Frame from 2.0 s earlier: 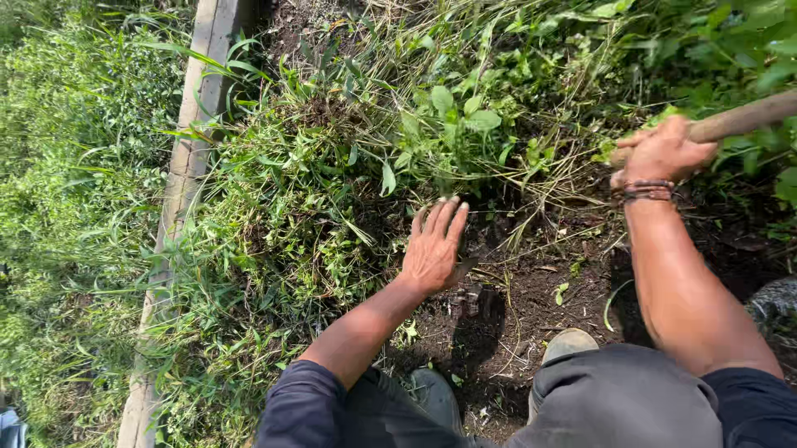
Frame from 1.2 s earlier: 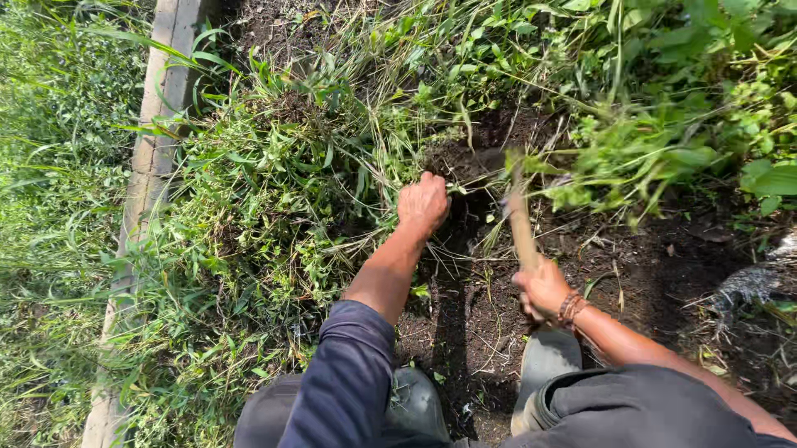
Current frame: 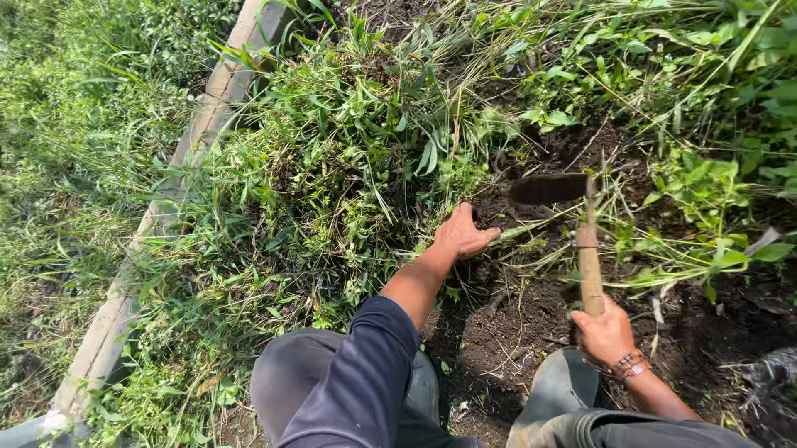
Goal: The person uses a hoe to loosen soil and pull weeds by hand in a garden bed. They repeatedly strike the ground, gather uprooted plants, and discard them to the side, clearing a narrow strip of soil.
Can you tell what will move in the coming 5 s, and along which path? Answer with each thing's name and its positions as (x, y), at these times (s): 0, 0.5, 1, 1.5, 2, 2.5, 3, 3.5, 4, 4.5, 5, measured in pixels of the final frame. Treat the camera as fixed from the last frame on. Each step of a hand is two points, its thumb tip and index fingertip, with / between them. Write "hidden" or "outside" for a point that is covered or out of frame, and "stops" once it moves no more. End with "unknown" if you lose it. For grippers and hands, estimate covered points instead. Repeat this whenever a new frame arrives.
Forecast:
short wooden-handled hoe: (588, 244) (687, 258) outside (733, 293) outside outside outside outside outside outside outside
clump of grassy weeds with roots: (471, 199) (490, 197) (406, 19) hidden hidden hidden hidden hidden hidden hidden hidden
large bunch of leafy weeds: hidden hidden hidden hidden hidden hidden outside (765, 196) (724, 202) (694, 215) (660, 219)
left hand: (495, 234)/(460, 207) (492, 225)/(486, 224) (409, 61)/(368, 12) (452, 224)/(446, 178) (459, 228)/(450, 188) (462, 224)/(455, 183) (452, 232)/(443, 195) (463, 235)/(455, 196) (453, 244)/(449, 206) (469, 240)/(467, 201) (470, 251)/(471, 213)
right hand: (577, 311)/(585, 303) (631, 311)/(642, 313) (753, 293)/(767, 298) (675, 294)/(669, 303) (726, 283)/(719, 286) (782, 257)/(783, 261) outside outside outside (774, 309)/(774, 312) (701, 311)/(705, 315)

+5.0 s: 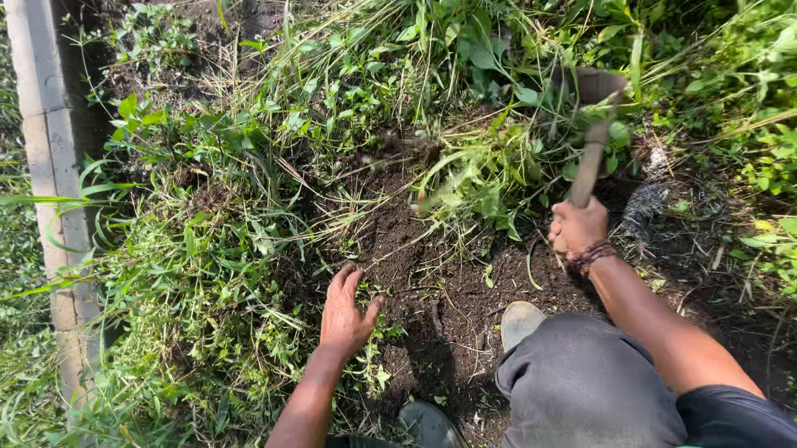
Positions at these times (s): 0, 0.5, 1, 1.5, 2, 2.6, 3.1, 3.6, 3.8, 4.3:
short wooden-handled hoe: (595, 143) (593, 214) (551, 189) (536, 230) (497, 228) (581, 242) (660, 202) (682, 169) (482, 272) (599, 188)
large bunch of leafy weeds: (492, 168) (498, 170) (483, 185) (470, 203) (442, 202) (477, 225) (477, 238) (412, 222) (377, 230) (318, 240)
left hand: (377, 302)/(356, 272) (398, 296)/(379, 264) (430, 303)/(416, 270) (393, 210)/(382, 201) (515, 269)/(466, 187) (495, 255)/(444, 186) (522, 279)/(468, 237) (401, 250)/(390, 244) (348, 251)/(340, 244) (317, 267)/(292, 254)
right hand: (567, 210)/(571, 211) (557, 263)/(558, 267) (530, 251)/(531, 258) (521, 286)/(524, 284) (512, 269)/(510, 259) (558, 297)/(563, 298) (584, 268)/(588, 265) (570, 246)/(576, 258) (519, 320)/(520, 312) (567, 249)/(570, 253)

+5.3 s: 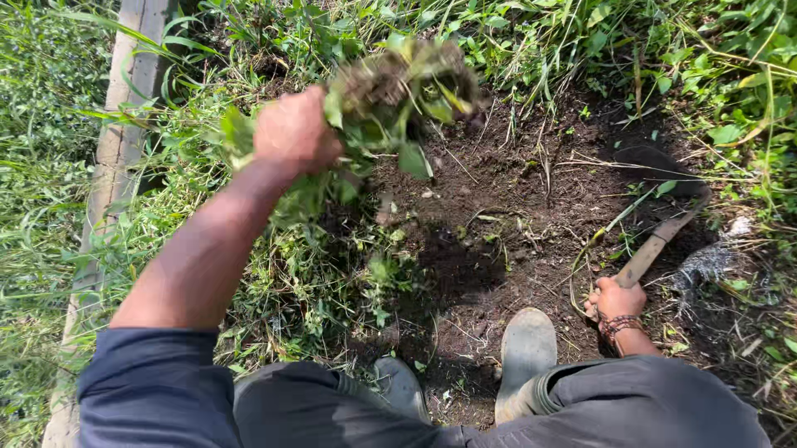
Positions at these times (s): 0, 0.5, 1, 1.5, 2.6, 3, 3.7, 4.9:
short wooden-handled hoe: (663, 234) (663, 234) (792, 280) (796, 273) (699, 259) (734, 164) (560, 132) (422, 161)
large bunch of leafy weeds: (361, 112) (305, 98) hidden hidden hidden hidden hidden hidden
small handful of weed scraps: (488, 227) (488, 227) (488, 227) (485, 202) (566, 256) (398, 108) hidden hidden
small bunch of leafy weeds: hidden hidden hidden hidden hidden hidden (461, 56) (345, 141)
left hand: (326, 141)/(313, 110) (424, 291)/(430, 237) (432, 231)/(429, 195) (470, 208)/(466, 208) (584, 264)/(571, 236) (403, 144)/(377, 104) (411, 222)/(377, 188) (377, 227)/(346, 196)
right hand: (599, 279)/(604, 281) (601, 278)/(606, 282) (675, 291)/(655, 294) (674, 292)/(671, 305) (621, 298)/(630, 304) (649, 209)/(654, 215) (520, 187)/(520, 191) (446, 215)/(453, 210)

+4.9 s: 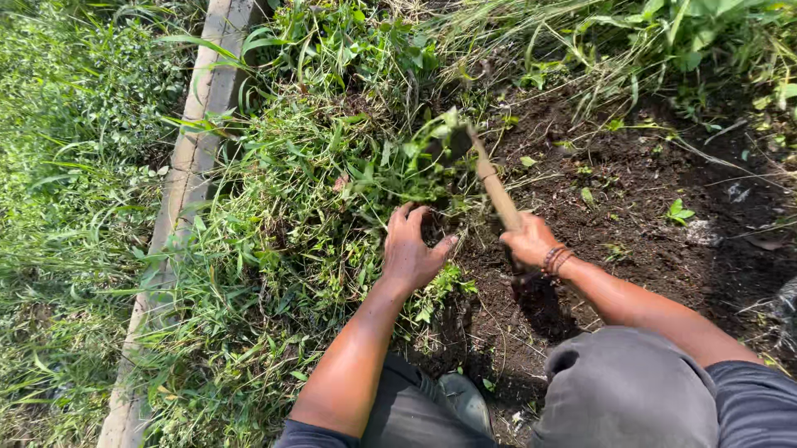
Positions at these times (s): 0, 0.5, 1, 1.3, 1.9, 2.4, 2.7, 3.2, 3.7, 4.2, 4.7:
short wooden-handled hoe: (488, 177) (545, 184) (505, 240) (700, 170) (712, 228) (783, 177) outside outside outside outside outside
small bunch of leafy weeds: (417, 156) (426, 164) (426, 164) (433, 179) (450, 178) (366, 73) hidden hidden hidden hidden hidden
left hand: (452, 241)/(420, 209) (453, 246)/(423, 215) (465, 266)/(438, 226) (468, 247)/(419, 196) (415, 214)/(416, 209) (426, 175)/(400, 141) (476, 239)/(452, 203) (549, 161)/(553, 107) (692, 199)/(720, 173) outside outside
right hand: (512, 231)/(518, 226) (546, 246)/(552, 244) (532, 295)/(535, 287) (641, 230)/(651, 233) (659, 280)/(667, 281) (717, 235)/(731, 237) (796, 173)/(785, 176) outside outside outside (759, 326)/(762, 337)

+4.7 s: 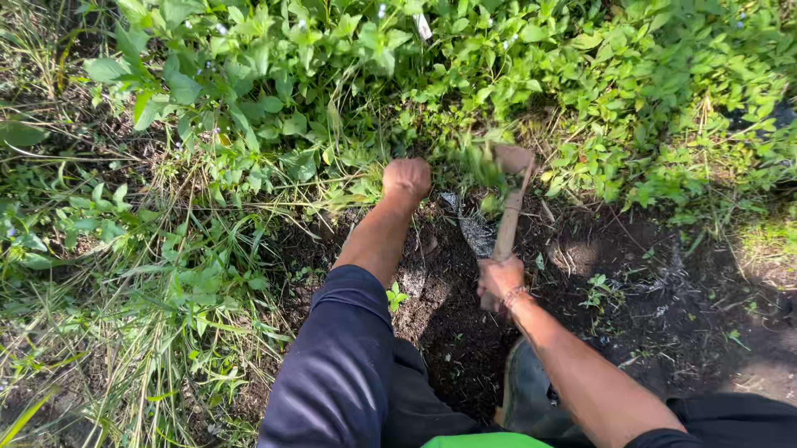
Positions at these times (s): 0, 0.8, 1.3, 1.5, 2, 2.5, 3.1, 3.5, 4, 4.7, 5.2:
short wooden-handled hoe: (513, 207) (628, 132) (540, 132) (615, 180) (611, 162) (624, 161) (599, 160) (538, 148) (505, 180) (620, 186) (500, 166)
clump of low weeds with soil: (392, 162) (388, 154) (388, 155) (388, 155) (384, 158) (396, 180) (371, 181) (338, 186) (330, 175) (218, 177) (240, 197)
left hand: (415, 173)/(410, 186) (411, 175)/(405, 181) (408, 175)/(401, 183) (406, 172)/(399, 178) (396, 177)/(394, 166) (386, 182)/(382, 187) (369, 181)/(358, 193) (331, 205)/(340, 203) (325, 197)/(327, 197) (201, 210)/(199, 202) (322, 200)/(336, 140)
right hand: (485, 250)/(493, 248) (556, 173)/(559, 175) (501, 200)/(501, 204) (523, 200)/(528, 208) (525, 197)/(519, 194) (519, 192)/(517, 197) (493, 198)/(496, 199) (475, 196)/(475, 196) (460, 242)/(462, 247) (514, 213)/(507, 223) (441, 220)/(443, 222)

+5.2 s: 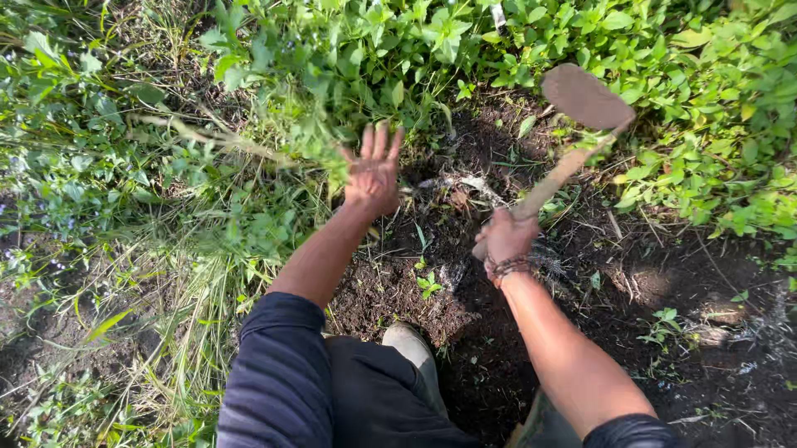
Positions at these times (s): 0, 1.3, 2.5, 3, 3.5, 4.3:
short wooden-handled hoe: (567, 167) (422, 243) (531, 231) (612, 204) (498, 244) (537, 197)
clump of low weeds with soil: (293, 143) (289, 173) (291, 181) stops
dirty scrap of plastic sheet: (458, 184) (458, 184) (483, 253) (522, 168) (341, 98) (320, 143)
left hand: (379, 178)/(401, 122) (317, 199)/(317, 210) (443, 263)/(435, 239) (472, 164)/(464, 169) (328, 127)/(324, 119) (336, 173)/(327, 176)
right hand: (494, 215)/(495, 218) (431, 300)/(428, 289) (547, 300)/(548, 290) (572, 269)/(581, 268) (492, 302)/(498, 297) (511, 266)/(521, 261)

